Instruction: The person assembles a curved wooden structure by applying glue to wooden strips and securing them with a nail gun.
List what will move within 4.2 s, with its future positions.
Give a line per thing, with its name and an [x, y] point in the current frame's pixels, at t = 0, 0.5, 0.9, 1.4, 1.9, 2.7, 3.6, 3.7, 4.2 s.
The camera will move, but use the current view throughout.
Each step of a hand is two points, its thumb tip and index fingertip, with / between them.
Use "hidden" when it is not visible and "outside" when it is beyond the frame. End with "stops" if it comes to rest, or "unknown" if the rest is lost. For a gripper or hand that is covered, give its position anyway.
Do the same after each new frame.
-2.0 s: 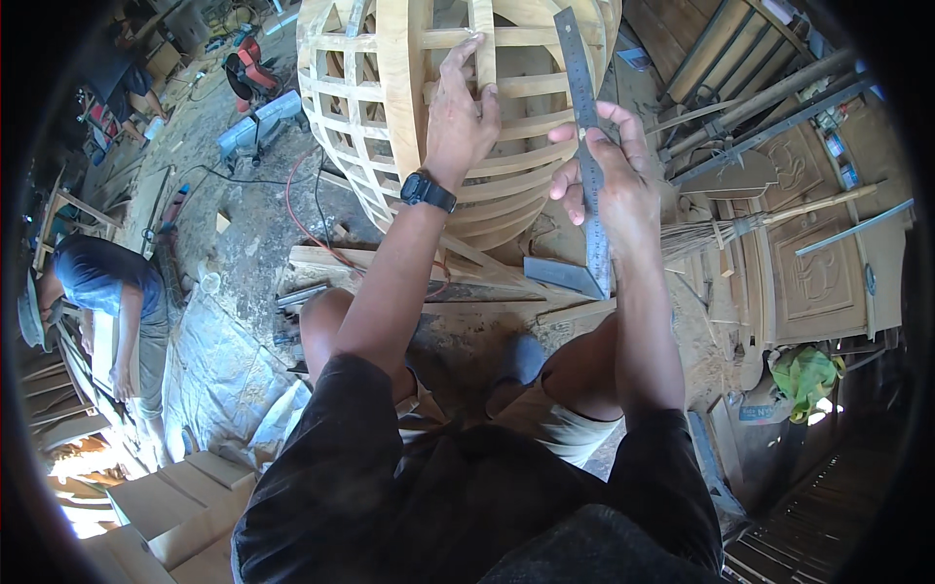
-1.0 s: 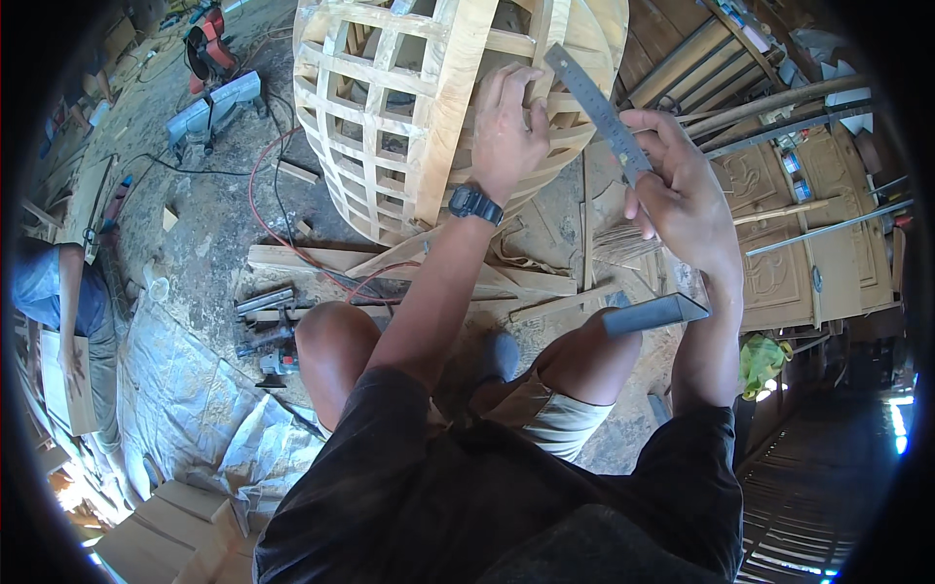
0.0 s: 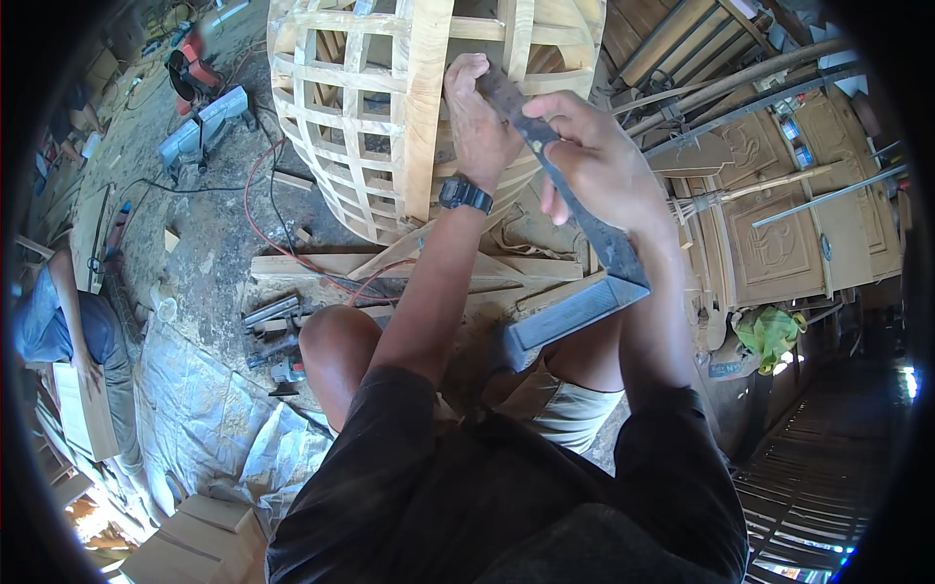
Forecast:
metal try square: [592, 223] [561, 208] [538, 205] [527, 196] [533, 191] [517, 202] [491, 208] stops
thin curved wooden strip: [519, 32] [517, 36] [516, 43] [511, 37] [513, 24] [507, 38] [498, 11] [496, 13] [501, 30]
left hand: [519, 92]/[485, 60] [521, 94]/[484, 65] [517, 96]/[482, 65] [519, 91]/[483, 62] [500, 97]/[484, 66] [487, 111]/[475, 71] [488, 101]/[474, 70] stops
right hand: [557, 148]/[532, 119] [531, 135]/[518, 126] [519, 133]/[513, 122] [540, 61]/[538, 60] [517, 49]/[510, 62] [511, 50]/[502, 58] [504, 52]/[494, 63] stops

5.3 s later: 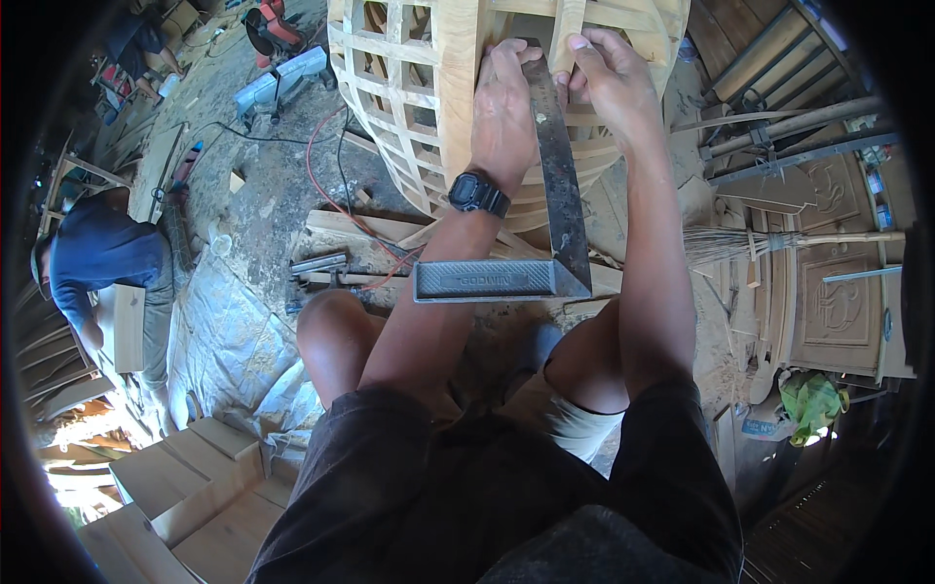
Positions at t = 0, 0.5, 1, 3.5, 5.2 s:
metal try square: [564, 204] [566, 200] [552, 196] [539, 239] [607, 213]
thin curved wooden strip: [568, 22] [566, 30] [563, 36] hidden [565, 61]
right hand: [572, 39]/[571, 45] [860, 117]/[846, 86] [857, 130]/[847, 103] [461, 353]/[461, 357] [530, 41]/[532, 17]

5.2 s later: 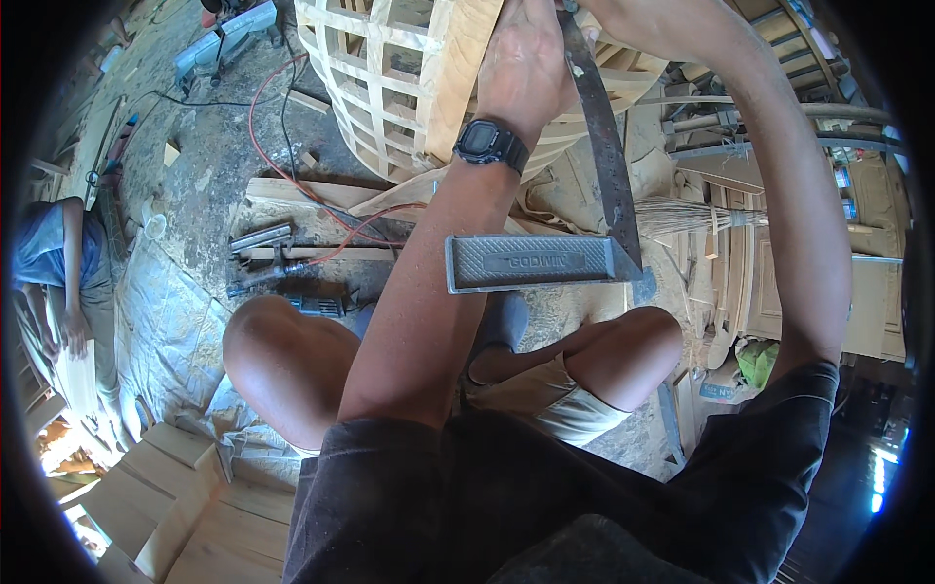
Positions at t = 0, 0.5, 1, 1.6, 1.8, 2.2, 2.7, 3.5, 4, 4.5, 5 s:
metal try square: [614, 182] [615, 185] [613, 185] [611, 186] [591, 175] [570, 172] [565, 219] [455, 331] [501, 352] [560, 260] [591, 201]
black pen: hidden hidden hidden hidden [718, 2] [628, 8] [631, 10] [621, 5] [621, 1] [626, 4] [631, 11]
thin curved wooden strip: [587, 18] [591, 18] [589, 18] [598, 17] outside outside outside outside outside outside outside
left hand: [574, 32]/outside [582, 27]/outside [578, 34]/outside [591, 40]/outside [587, 35]/[553, 1] [557, 34]/outside [555, 90]/[577, 58] [499, 178]/[524, 112] [474, 282]/[487, 188] [590, 70]/[548, 43] [584, 26]/[548, 5]
right hand: outside outside outside outside outside [590, 2]/[591, 21] [590, 4]/[592, 15] outside/[581, 7] outside/[583, 1] outside/[586, 2] [587, 3]/[587, 6]

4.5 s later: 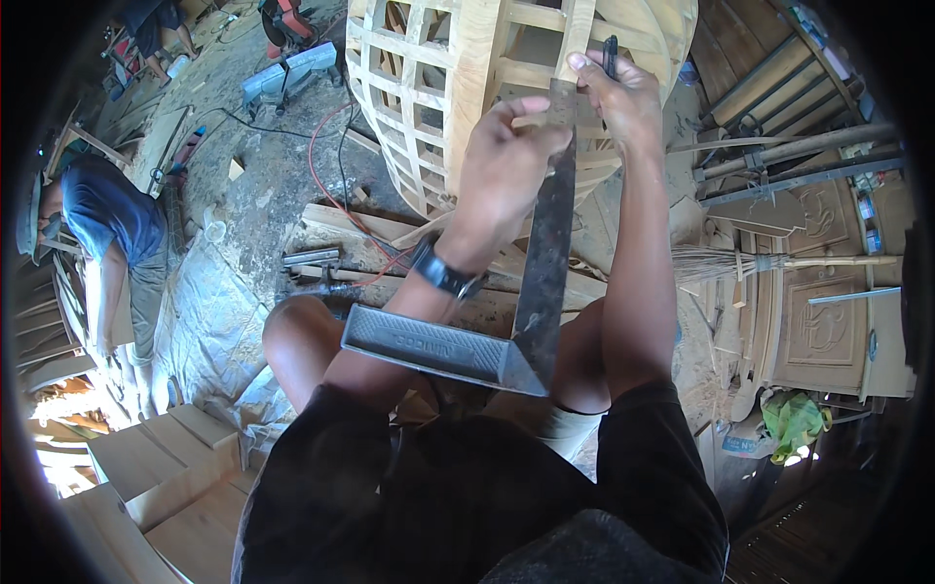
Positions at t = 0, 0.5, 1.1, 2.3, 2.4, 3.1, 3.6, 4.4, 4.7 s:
metal try square: [544, 285] [575, 236] [581, 197] [612, 167] [606, 169] [584, 176] [596, 161] [609, 159] [608, 149]
thin curved wooden strip: [579, 29] [587, 22] [582, 9] [585, 10] [584, 9] [585, 10] [587, 8] stops
left hand: [562, 124]/[537, 102] [560, 86]/[539, 69] [552, 61]/[538, 52] [545, 38]/[558, 40] [544, 39]/[560, 39] [538, 42]/[556, 38] [562, 65]/[566, 39] [563, 66]/[546, 42] [565, 62]/[545, 40]
right hand: [570, 57]/[580, 60] [575, 62]/[581, 63] [572, 62]/[575, 62] [575, 63]/[589, 48] stops

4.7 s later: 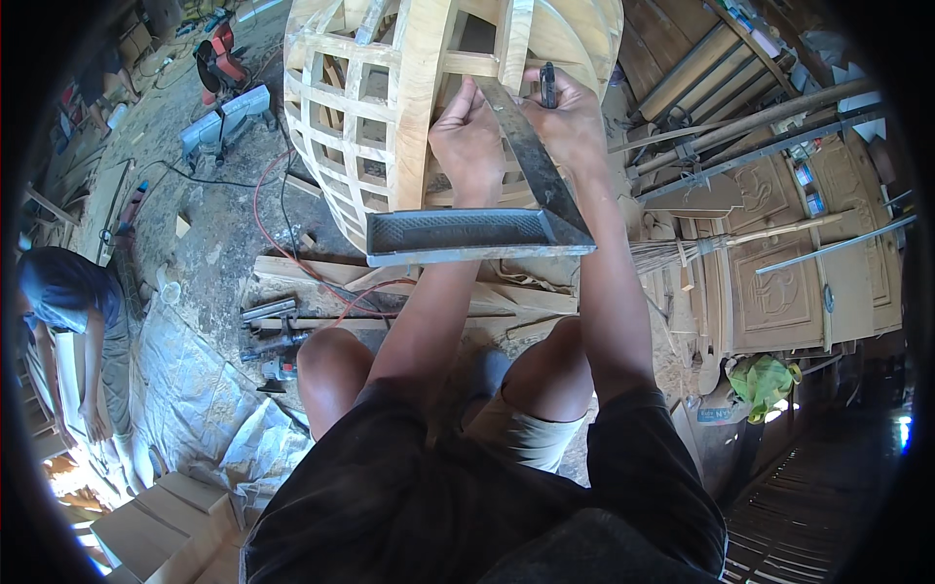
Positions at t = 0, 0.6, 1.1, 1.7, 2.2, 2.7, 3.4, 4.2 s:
metal try square: [542, 178] [540, 171] [561, 170] [576, 168] [576, 169] [569, 173] [559, 174] [536, 185]
black pen: [548, 85] [541, 80] [505, 44] [489, 66] [489, 68] [491, 67] [491, 69] [500, 55]
thin curved wooden strip: [516, 39] [515, 41] [519, 63] [517, 78] [518, 80] [519, 80] [519, 81] [518, 73]
left hand: [495, 100]/[475, 78] [498, 95]/[480, 76] [499, 95]/[485, 77] [502, 92]/[486, 75] [504, 94]/[490, 72] [504, 94]/[486, 71] [502, 96]/[478, 68] [515, 86]/[494, 65]
right hand: [509, 99]/[520, 83] [519, 99]/[521, 82] [510, 3]/[529, 29] [456, 46]/[486, 30] [457, 49]/[489, 35] [459, 45]/[488, 32] [460, 46]/[482, 32] [483, 24]/[492, 11]

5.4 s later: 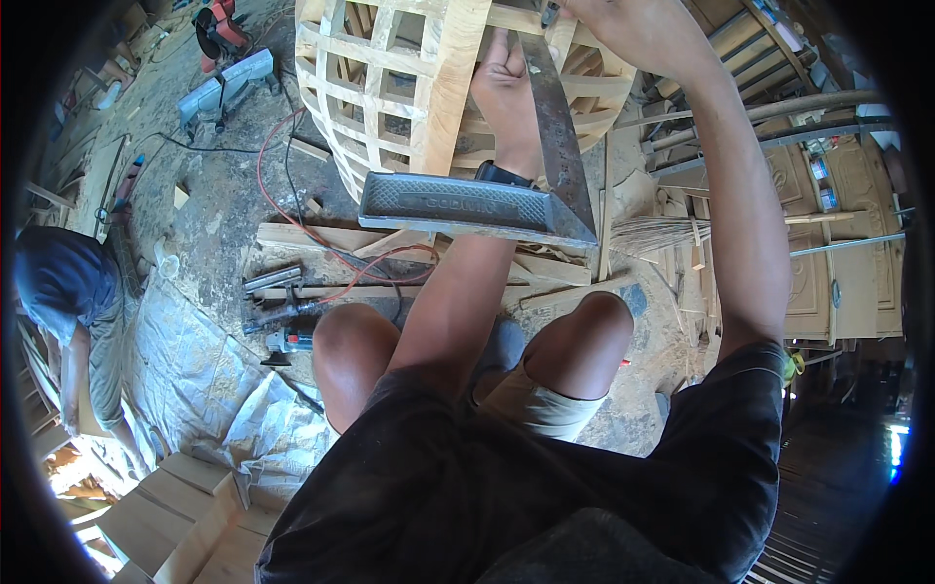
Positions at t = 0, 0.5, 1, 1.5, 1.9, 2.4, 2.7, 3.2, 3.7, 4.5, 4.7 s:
metal try square: [561, 153] [518, 162] [473, 164] [469, 162] [490, 170] [545, 167] [550, 165] [548, 170] [542, 168] [538, 159] [535, 160]
black pen: [549, 15] [657, 46] [565, 77] stops
thin curved wooden strip: [561, 35] [566, 29] [550, 23] [544, 32] [548, 31] [552, 29] [550, 24] [553, 23] [552, 21] [553, 15] [552, 12]
left hand: [561, 45]/[520, 17] [559, 50]/[518, 26] [540, 49]/[509, 36] [521, 57]/[508, 36] [525, 57]/[499, 33] [510, 56]/[512, 41] [512, 55]/[507, 38] [513, 58]/[511, 42] [509, 63]/[508, 33] [558, 61]/[524, 37] [558, 77]/[526, 37]
right hand: outside [620, 20]/[619, 10] [547, 66]/[555, 50] [544, 64]/[551, 48] [546, 65]/[552, 51] [545, 67]/[553, 53] [541, 66]/[552, 52] [544, 64]/[552, 53] stops

